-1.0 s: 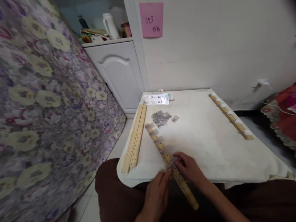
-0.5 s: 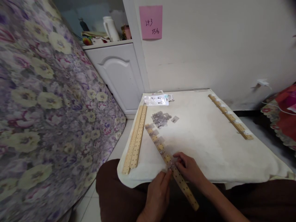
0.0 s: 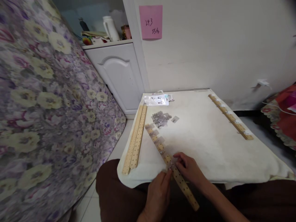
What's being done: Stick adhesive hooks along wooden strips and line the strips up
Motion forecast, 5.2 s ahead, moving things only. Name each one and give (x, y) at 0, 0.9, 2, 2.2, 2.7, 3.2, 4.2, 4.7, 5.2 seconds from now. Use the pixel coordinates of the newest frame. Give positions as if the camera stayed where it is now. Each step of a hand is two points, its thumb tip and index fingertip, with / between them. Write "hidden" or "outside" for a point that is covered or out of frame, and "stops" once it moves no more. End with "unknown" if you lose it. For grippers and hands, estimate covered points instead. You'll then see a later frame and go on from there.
perforated wooden strip with several hooks: (170, 165) (170, 164) (171, 167) (171, 167) (170, 168) (170, 167) (165, 160) stops
clear adhesive hook: (173, 163) (172, 163) (173, 166) (173, 167) (172, 167) (172, 166) (168, 157) stops
left hand: (166, 183)/(173, 171) (166, 182)/(172, 171) (169, 182)/(172, 182) (171, 183)/(173, 188) (171, 183)/(173, 188) (170, 184)/(173, 188) (170, 182)/(172, 188) (168, 181)/(170, 187) (158, 168)/(160, 171)
right hand: (178, 163)/(174, 158) (174, 163)/(174, 159) (195, 187)/(198, 196) (192, 197)/(190, 199) (189, 199)/(187, 199) (189, 201)/(188, 200) (180, 189)/(178, 189) (187, 187)/(189, 194) (179, 138)/(180, 139)

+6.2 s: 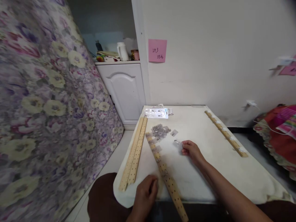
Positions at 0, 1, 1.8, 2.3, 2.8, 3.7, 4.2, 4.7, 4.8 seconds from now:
clear adhesive hook: (179, 144) (184, 190) (176, 189) stops
left hand: (156, 181)/(158, 182) (181, 189)/(178, 193) (175, 193)/(170, 196) (174, 192)/(171, 198) (174, 192)/(172, 200) (175, 192)/(174, 204) (175, 193)/(176, 206) stops
right hand: (183, 146)/(183, 145) (189, 187)/(186, 185) (180, 187)/(177, 184) (179, 184)/(174, 179) (180, 186)/(175, 181) (178, 187)/(176, 182) stops

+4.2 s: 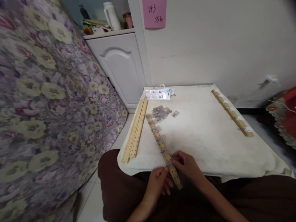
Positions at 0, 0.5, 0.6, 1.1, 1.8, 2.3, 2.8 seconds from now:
left hand: (170, 166)/(171, 176) (170, 167)/(172, 176) (170, 166)/(172, 176) (169, 167)/(171, 176) (155, 157)/(155, 161) (152, 153)/(153, 157) (152, 153)/(153, 156)
right hand: (174, 161)/(172, 158) (175, 162)/(173, 157) (175, 162)/(173, 157) (177, 160)/(174, 155) (178, 182)/(174, 183) (175, 183)/(174, 183) (179, 186)/(176, 184)

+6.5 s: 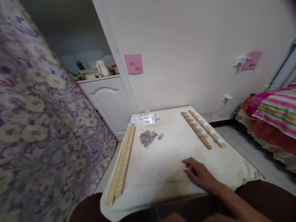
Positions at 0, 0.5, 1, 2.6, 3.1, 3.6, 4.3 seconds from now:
perforated wooden strip: (127, 158) (127, 158) (127, 158) (127, 158) (127, 158) (131, 160) (139, 163)

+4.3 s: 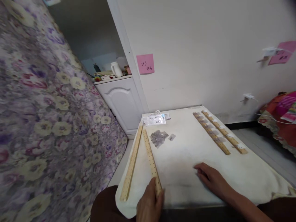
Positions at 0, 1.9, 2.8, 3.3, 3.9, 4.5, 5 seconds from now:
perforated wooden strip: (152, 162) (169, 174) (165, 170) (162, 166) stops
clear adhesive hook: hidden hidden (157, 141) (154, 140) (149, 148) stops
left hand: (160, 191)/(154, 179) (144, 153)/(147, 148) (146, 153)/(151, 149) (146, 149)/(150, 146) (146, 147)/(146, 147) (147, 153)/(146, 151) (146, 156)/(146, 152)
right hand: (199, 174)/(195, 170) (181, 183)/(180, 181) (158, 142)/(157, 141) (156, 140)/(155, 141) (152, 146)/(152, 143) (153, 147)/(151, 145) (152, 148)/(150, 144)

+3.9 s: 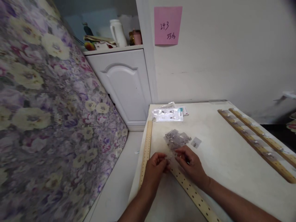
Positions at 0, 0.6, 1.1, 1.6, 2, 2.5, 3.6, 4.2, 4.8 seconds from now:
clear adhesive hook: (172, 160) (169, 157) stops
left hand: (168, 160)/(167, 157) (167, 167)/(165, 162) (164, 169)/(163, 161) (163, 166)/(162, 157) (163, 163)/(162, 156) (164, 162)/(162, 156) (163, 178)/(167, 163) (166, 176)/(169, 168) (167, 175)/(169, 165)
right hand: (177, 157)/(176, 153) (176, 158)/(171, 153) (173, 158)/(169, 151) (172, 158)/(169, 151) (172, 158)/(169, 152) (173, 157)/(169, 152) (173, 157)/(169, 152) (175, 159)/(168, 153) (172, 162)/(165, 157)

